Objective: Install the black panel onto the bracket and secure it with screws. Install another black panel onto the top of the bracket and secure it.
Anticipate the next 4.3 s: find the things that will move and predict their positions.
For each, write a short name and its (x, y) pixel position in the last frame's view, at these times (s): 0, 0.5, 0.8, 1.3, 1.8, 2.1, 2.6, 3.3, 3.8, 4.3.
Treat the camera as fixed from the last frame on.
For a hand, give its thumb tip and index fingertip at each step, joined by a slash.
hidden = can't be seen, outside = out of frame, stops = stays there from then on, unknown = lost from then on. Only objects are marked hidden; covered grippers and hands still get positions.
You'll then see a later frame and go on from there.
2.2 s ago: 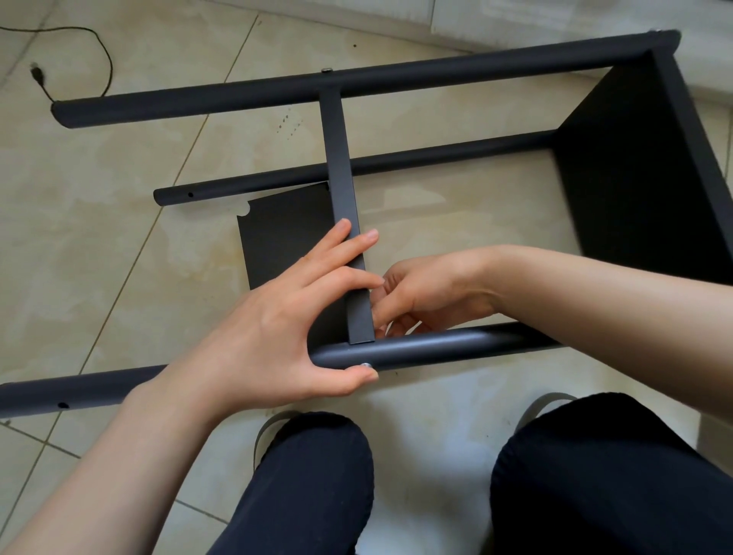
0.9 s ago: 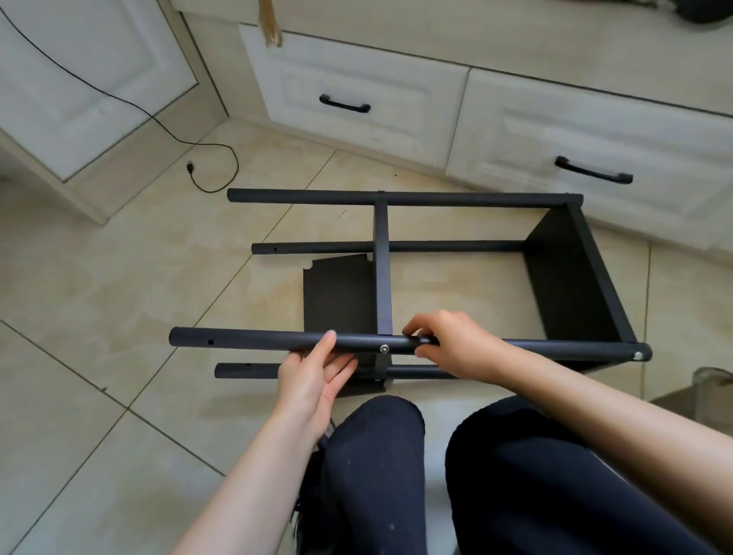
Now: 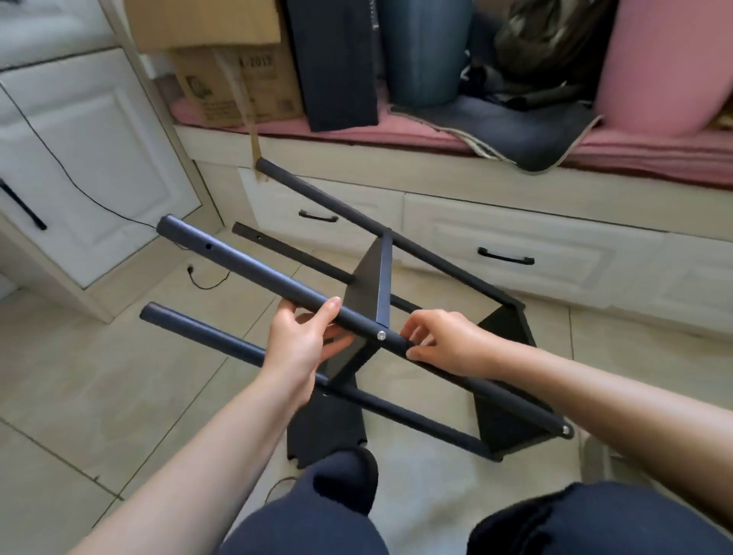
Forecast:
black shelf rack frame: (366, 303) (436, 268) (454, 269) (470, 279) (469, 299) (450, 301) (475, 294) (489, 296) (516, 298) (516, 298)
black panel with notched corners: (324, 421) (324, 421) (324, 421) (324, 421) (324, 421) (324, 421) (324, 421) (324, 421) (324, 421) (318, 393)
left hand: (335, 301)/(322, 294) (440, 271)/(421, 256) (466, 279)/(444, 269) (469, 303)/(459, 284) (435, 340)/(438, 317) (408, 336)/(411, 311) (392, 289)/(398, 263) (399, 290)/(401, 267) (308, 397)/(316, 397) (311, 431)/(302, 418)
right hand: (404, 349)/(399, 336) (449, 362)/(459, 347) (460, 374)/(471, 360) (464, 385)/(463, 371) (611, 252)/(632, 243) (602, 245)/(603, 235) (648, 298)/(661, 278) (655, 338)/(657, 368) (407, 405)/(417, 418) (360, 437)/(371, 440)

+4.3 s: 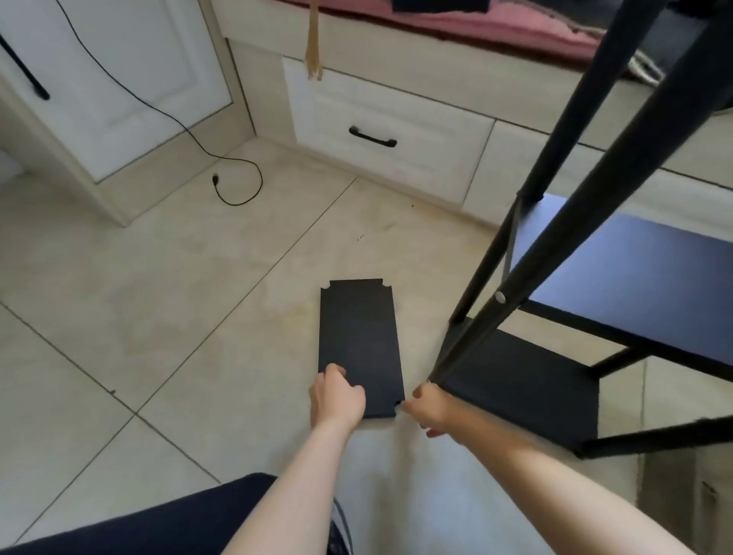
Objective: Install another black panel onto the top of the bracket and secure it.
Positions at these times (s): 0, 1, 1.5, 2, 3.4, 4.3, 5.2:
black panel with notched corners: (360, 347) (351, 358) (357, 357) (523, 370) hidden outside outside
left hand: (349, 387)/(338, 370) (343, 390)/(324, 403) (316, 358)/(317, 378) (298, 266)/(315, 273) unknown
right hand: (403, 402)/(413, 407) (388, 386)/(405, 381) (413, 365)/(436, 343) outside unknown

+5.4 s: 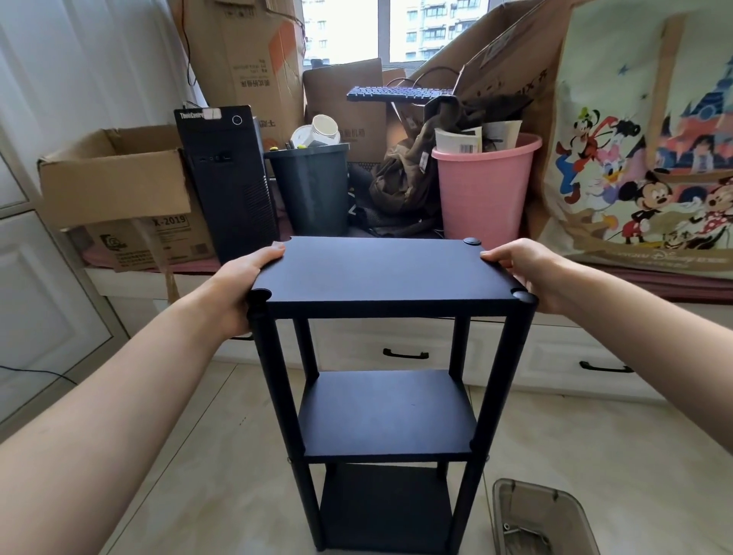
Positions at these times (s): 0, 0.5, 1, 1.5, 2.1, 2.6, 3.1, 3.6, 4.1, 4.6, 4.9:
left hand: (287, 247)/(297, 262) (291, 241)/(301, 255) (294, 247)/(299, 261) (296, 262)/(301, 277) (297, 264)/(301, 277) (298, 268)/(303, 282) (297, 268)/(302, 282) (298, 266)/(302, 280) (296, 267)/(301, 281) (300, 265)/(305, 272) (302, 273)/(308, 289)
right hand: (482, 260)/(477, 271) (472, 251)/(469, 263) (473, 240)/(476, 257) (475, 240)/(483, 260) (473, 243)/(478, 256) (474, 252)/(481, 266) (474, 252)/(479, 271) (474, 251)/(480, 267) (470, 251)/(476, 267) (470, 250)/(471, 266) (469, 254)/(475, 274)

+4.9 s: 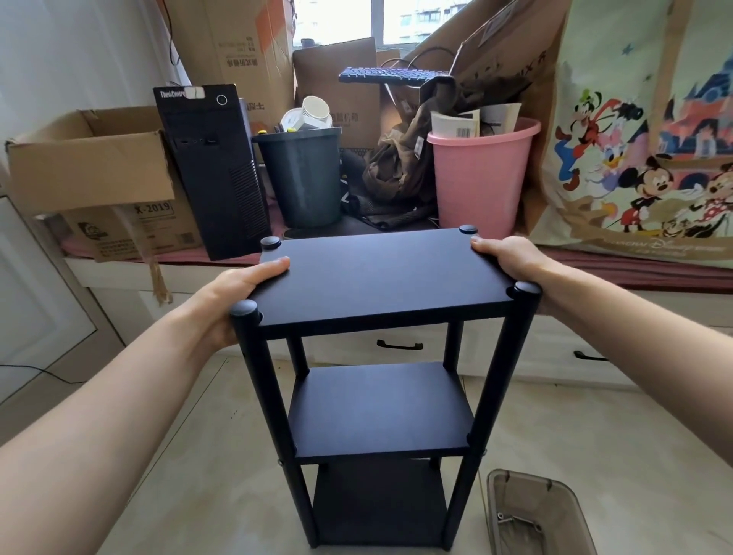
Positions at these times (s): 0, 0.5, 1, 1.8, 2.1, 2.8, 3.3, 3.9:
black shelf rack frame: (380, 410) (380, 410) (380, 410) (380, 410) (380, 410) (380, 410) (380, 420) (393, 483)
black panel with notched corners: (379, 276) (378, 277) (376, 284) (377, 292) (375, 288) (376, 286) (376, 285) (371, 295)
left hand: (291, 262)/(298, 280) (290, 264)/(294, 279) (291, 273)/(296, 285) (295, 277)/(298, 289) (293, 274)/(298, 287) (292, 274)/(298, 286) (232, 278)/(245, 293) (475, 435)/(414, 319)
right hand: (468, 242)/(474, 263) (466, 248)/(469, 267) (466, 249)/(468, 268) (463, 257)/(456, 276) (465, 245)/(465, 269) (463, 249)/(460, 271) (473, 254)/(469, 279) (487, 297)/(463, 309)

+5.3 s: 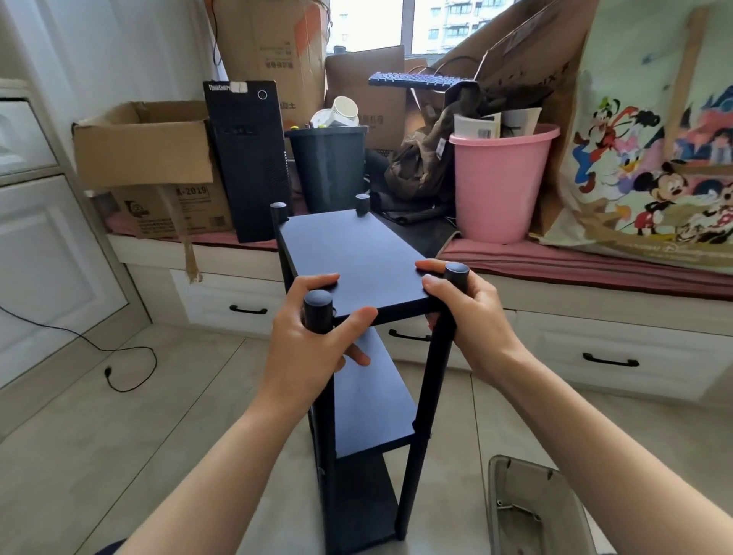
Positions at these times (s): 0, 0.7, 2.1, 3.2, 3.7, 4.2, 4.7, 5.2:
black shelf rack frame: (366, 395) (347, 391) (349, 392) (349, 392) (349, 392) (348, 395) (384, 384) (373, 379)
left hand: (372, 306)/(342, 278) (325, 300)/(284, 249) (356, 286)/(373, 267) (320, 289)/(343, 266) (322, 296)/(345, 273) (338, 303)/(357, 278) (346, 343)/(376, 284) (310, 316)/(312, 268)
right hand: (424, 280)/(414, 267) (413, 286)/(397, 273) (385, 266)/(369, 281) (387, 259)/(380, 267) (391, 260)/(379, 268) (388, 263)/(374, 272) (417, 258)/(410, 260) (395, 266)/(391, 270)

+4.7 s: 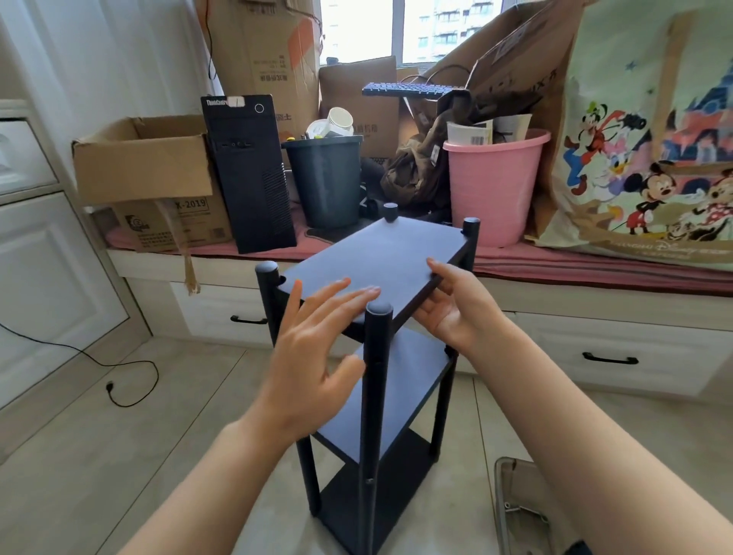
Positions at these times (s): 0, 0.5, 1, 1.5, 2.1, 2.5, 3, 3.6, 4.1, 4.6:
black shelf rack frame: (389, 389) (378, 384) (375, 387) (378, 388) (376, 381) stops
black panel with notched corners: (373, 266) (372, 263) (370, 264) (374, 265) (373, 274) (377, 270) (379, 260) (380, 266) (379, 275) (377, 281)
left hand: (352, 350)/(379, 291) (315, 324)/(316, 278) (321, 331)/(303, 271) (313, 288)/(302, 267) (292, 270)/(300, 277) (293, 263)/(304, 271) (290, 255)/(300, 266) (290, 260)/(302, 272) (291, 274)/(304, 285) (294, 277)/(304, 288)
right hand: (418, 264)/(410, 267) (395, 273)/(392, 276) (443, 267)/(434, 278) (508, 219)/(489, 251) (455, 261)/(440, 269) (461, 255)/(448, 262) (462, 242)/(451, 252) (462, 244)/(449, 254) (461, 250)/(444, 259) (460, 262)/(447, 271)

